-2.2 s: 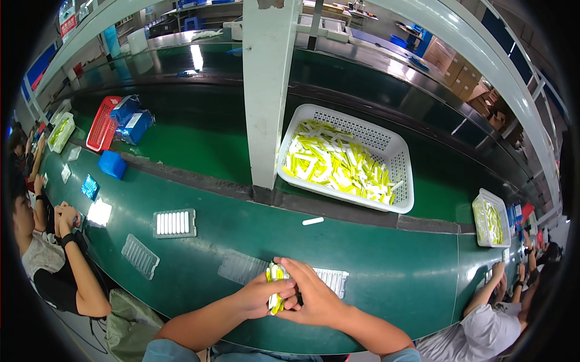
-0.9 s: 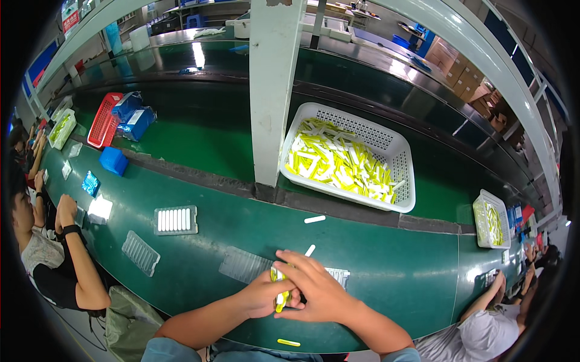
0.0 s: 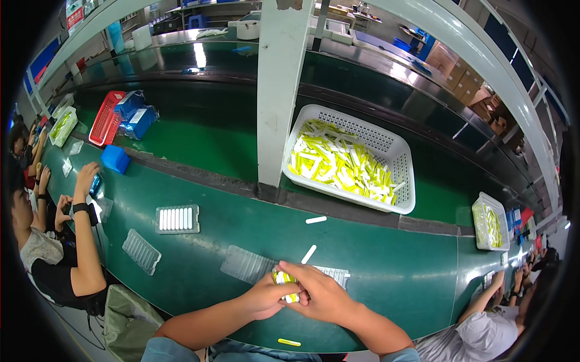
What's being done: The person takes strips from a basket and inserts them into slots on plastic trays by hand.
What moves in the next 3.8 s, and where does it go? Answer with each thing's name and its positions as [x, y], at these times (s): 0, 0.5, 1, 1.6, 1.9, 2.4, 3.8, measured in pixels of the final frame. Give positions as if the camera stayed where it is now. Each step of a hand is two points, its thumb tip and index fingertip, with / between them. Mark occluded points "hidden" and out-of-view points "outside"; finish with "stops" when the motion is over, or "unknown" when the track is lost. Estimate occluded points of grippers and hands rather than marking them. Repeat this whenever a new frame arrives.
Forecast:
bunch of yellow and white strips: [286, 286] [292, 304] [290, 291] [289, 283] [288, 287] [287, 294] [289, 296]
left hand: [298, 286]/[305, 285] [300, 296]/[311, 282] [301, 295]/[314, 281] [297, 297]/[309, 280] [298, 302]/[309, 288] [299, 302]/[306, 298] [304, 301]/[306, 298]
right hand: [285, 304]/[282, 262] [287, 307]/[274, 278] [287, 305]/[278, 275] [307, 302]/[307, 272] [312, 301]/[312, 281] [307, 298]/[305, 290] [319, 288]/[318, 286]

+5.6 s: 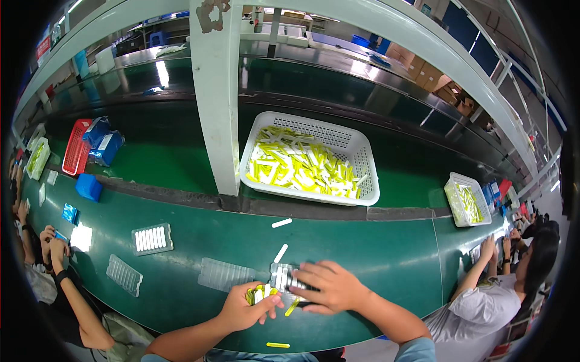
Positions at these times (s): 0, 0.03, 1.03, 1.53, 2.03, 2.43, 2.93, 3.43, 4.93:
bunch of yellow and white strips: [261, 293] [261, 293] [258, 289] [261, 288] [268, 294] [273, 298] [276, 296] [272, 296] [265, 293]
yellow and white strip: [281, 253] [281, 253] [281, 253] [281, 253] [275, 253] [273, 254] [299, 239] [311, 257] hidden
yellow and white strip: [278, 345] [278, 345] [278, 345] [278, 345] [278, 345] [278, 345] [278, 345] [278, 345] [297, 322]
yellow and white strip: [292, 308] [292, 308] [302, 282] hidden hidden hidden hidden hidden hidden
left hand: [278, 298]/[279, 297] [277, 298]/[279, 297] [273, 294]/[276, 290] [276, 293]/[279, 289] [283, 301]/[284, 299] [287, 307]/[288, 303] [287, 305]/[289, 302] [286, 304]/[288, 300] [281, 297]/[281, 297]
right hand: [304, 299]/[295, 281] [304, 303]/[298, 287] [311, 278]/[310, 281] [292, 276]/[289, 254] [289, 255]/[293, 246] [287, 253]/[287, 247] [302, 239]/[302, 241] [317, 259]/[316, 259] [309, 323]/[307, 320]

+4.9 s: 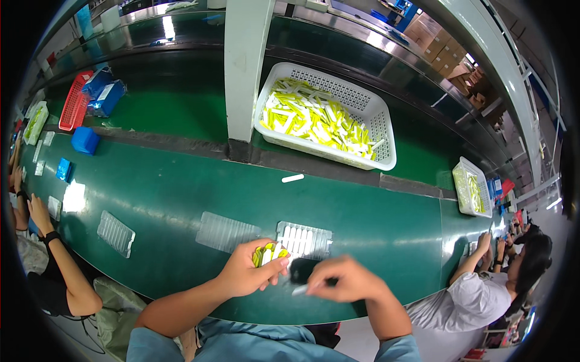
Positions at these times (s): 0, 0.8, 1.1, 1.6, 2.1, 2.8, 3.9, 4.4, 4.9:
bunch of yellow and white strips: [269, 255] [273, 259] [277, 265] [279, 264] [276, 260] [280, 266] [279, 261] [277, 257] [277, 255]
left hand: [286, 261]/[285, 260] [289, 267]/[294, 262] [290, 272]/[299, 265] [287, 269]/[296, 266] [288, 265]/[296, 260] [289, 275]/[298, 254] [288, 268]/[296, 261] [285, 261]/[293, 253] [286, 261]/[291, 252]
right hand: [312, 291]/[310, 288] [318, 239]/[318, 216] [296, 265]/[297, 256] [303, 265]/[298, 258] [325, 256]/[322, 243] [299, 273]/[295, 266] [327, 251]/[329, 243] [327, 269]/[325, 256] [326, 266]/[326, 251]

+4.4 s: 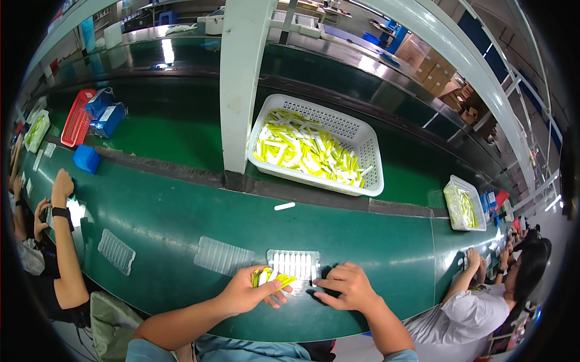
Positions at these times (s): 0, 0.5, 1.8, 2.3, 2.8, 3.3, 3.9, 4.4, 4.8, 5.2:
bunch of yellow and white strips: [271, 280] [271, 278] [189, 280] [192, 280] [188, 278] [190, 280] [190, 278] [182, 279] [193, 288] [207, 289]
clear slotted plastic tray: [224, 257] [224, 257] [224, 257] [224, 257] [224, 257] [224, 257] [224, 257] [228, 260] [261, 316] [358, 273]
yellow and white strip: hidden hidden hidden hidden [208, 275] [220, 259] [221, 248] [223, 259] hidden hidden
left hand: [278, 283]/[287, 276] [279, 283]/[284, 275] [199, 281]/[205, 275] [201, 282]/[206, 276] [198, 280]/[203, 273] [200, 281]/[204, 274] [199, 278]/[204, 274] [193, 278]/[196, 272] [202, 288]/[207, 283] [218, 290]/[222, 286]
right hand: [319, 290]/[317, 279] [318, 288]/[318, 273] [232, 257]/[231, 253] [217, 280]/[211, 268] [216, 267]/[214, 268] [225, 254]/[223, 249] [222, 259]/[225, 249] [232, 281]/[229, 266] [271, 329]/[266, 317] [355, 289]/[356, 279]

